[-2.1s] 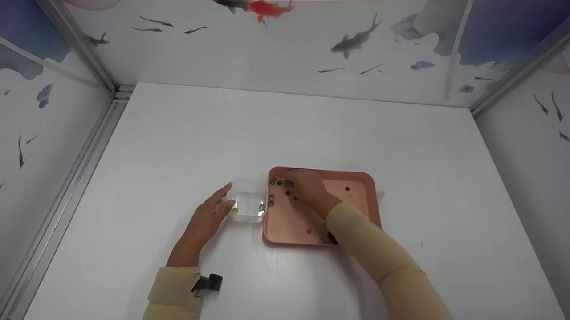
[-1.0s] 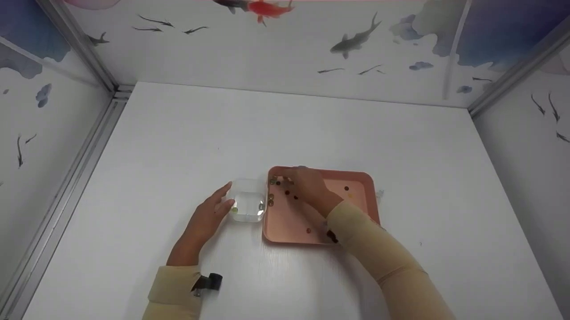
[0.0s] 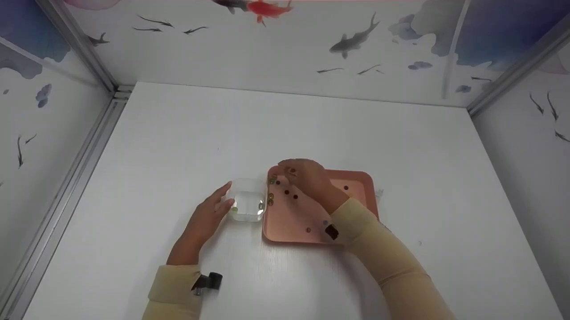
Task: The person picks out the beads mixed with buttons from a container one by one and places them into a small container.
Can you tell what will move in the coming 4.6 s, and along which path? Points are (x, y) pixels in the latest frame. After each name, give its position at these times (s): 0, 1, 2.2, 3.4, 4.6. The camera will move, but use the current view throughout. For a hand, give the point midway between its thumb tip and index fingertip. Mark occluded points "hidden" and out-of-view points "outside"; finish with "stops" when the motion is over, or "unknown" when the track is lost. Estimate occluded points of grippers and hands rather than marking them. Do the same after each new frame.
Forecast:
green glass bead: (285, 172) (278, 173) (265, 180) (254, 189) (248, 193)
right hand: (285, 171) (282, 168) (268, 176) (257, 187) (251, 194)

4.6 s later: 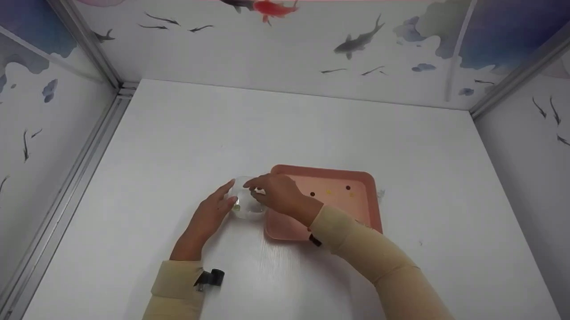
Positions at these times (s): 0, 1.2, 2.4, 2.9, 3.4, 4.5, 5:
green glass bead: (251, 191) hidden (238, 203) stops
right hand: (253, 192) (250, 194) (254, 182) (260, 177) (268, 174) (282, 167) (287, 163)

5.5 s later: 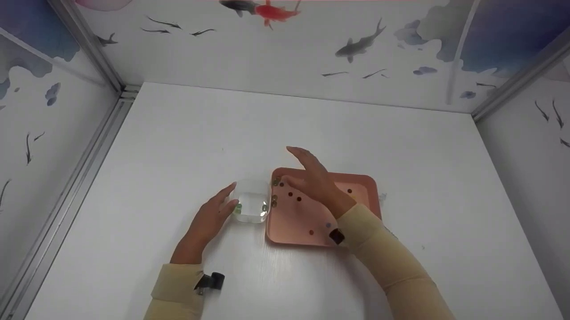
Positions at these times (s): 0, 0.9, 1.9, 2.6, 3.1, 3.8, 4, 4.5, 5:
right hand: (290, 164) (292, 160) (287, 166) (285, 174) (283, 177) (281, 182) stops

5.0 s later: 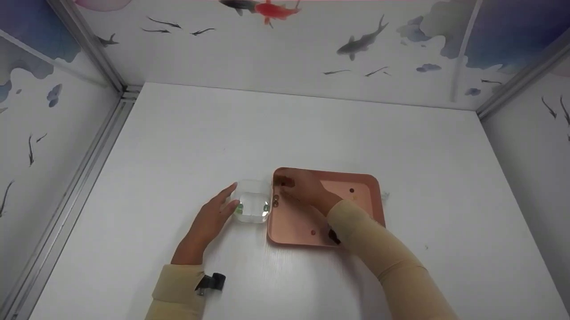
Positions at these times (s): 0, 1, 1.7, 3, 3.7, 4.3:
right hand: (280, 184) (282, 186) (281, 185) (282, 183) (285, 174) (287, 167)

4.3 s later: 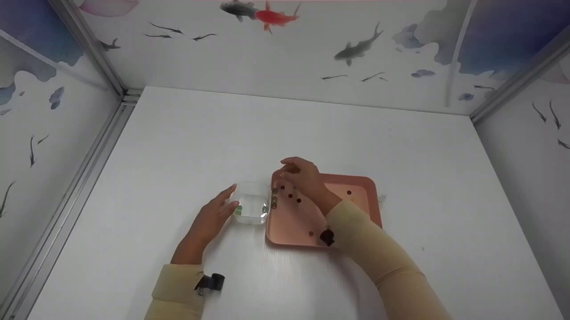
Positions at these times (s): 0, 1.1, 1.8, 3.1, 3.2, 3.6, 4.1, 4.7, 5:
green glass bead: (279, 174) (279, 168) (276, 170) (268, 183) (267, 184) (265, 188) (261, 191) (255, 194) (254, 195)
right hand: (286, 169) (286, 162) (282, 167) (273, 180) (272, 181) (270, 184) (265, 188) (258, 190) (257, 191)

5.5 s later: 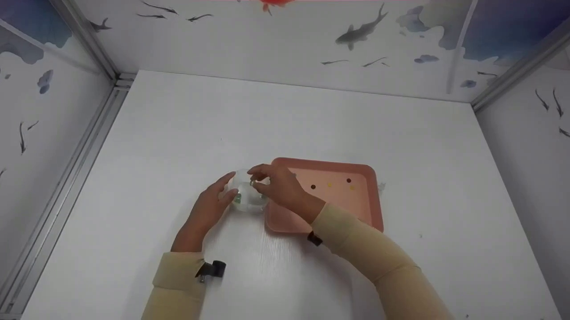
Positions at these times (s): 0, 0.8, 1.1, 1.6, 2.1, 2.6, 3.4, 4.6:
green glass bead: (252, 183) (250, 185) (251, 186) (241, 197) stops
right hand: (255, 181) (252, 183) (253, 186) (249, 182) (252, 179) (256, 177) (269, 172) (281, 161)

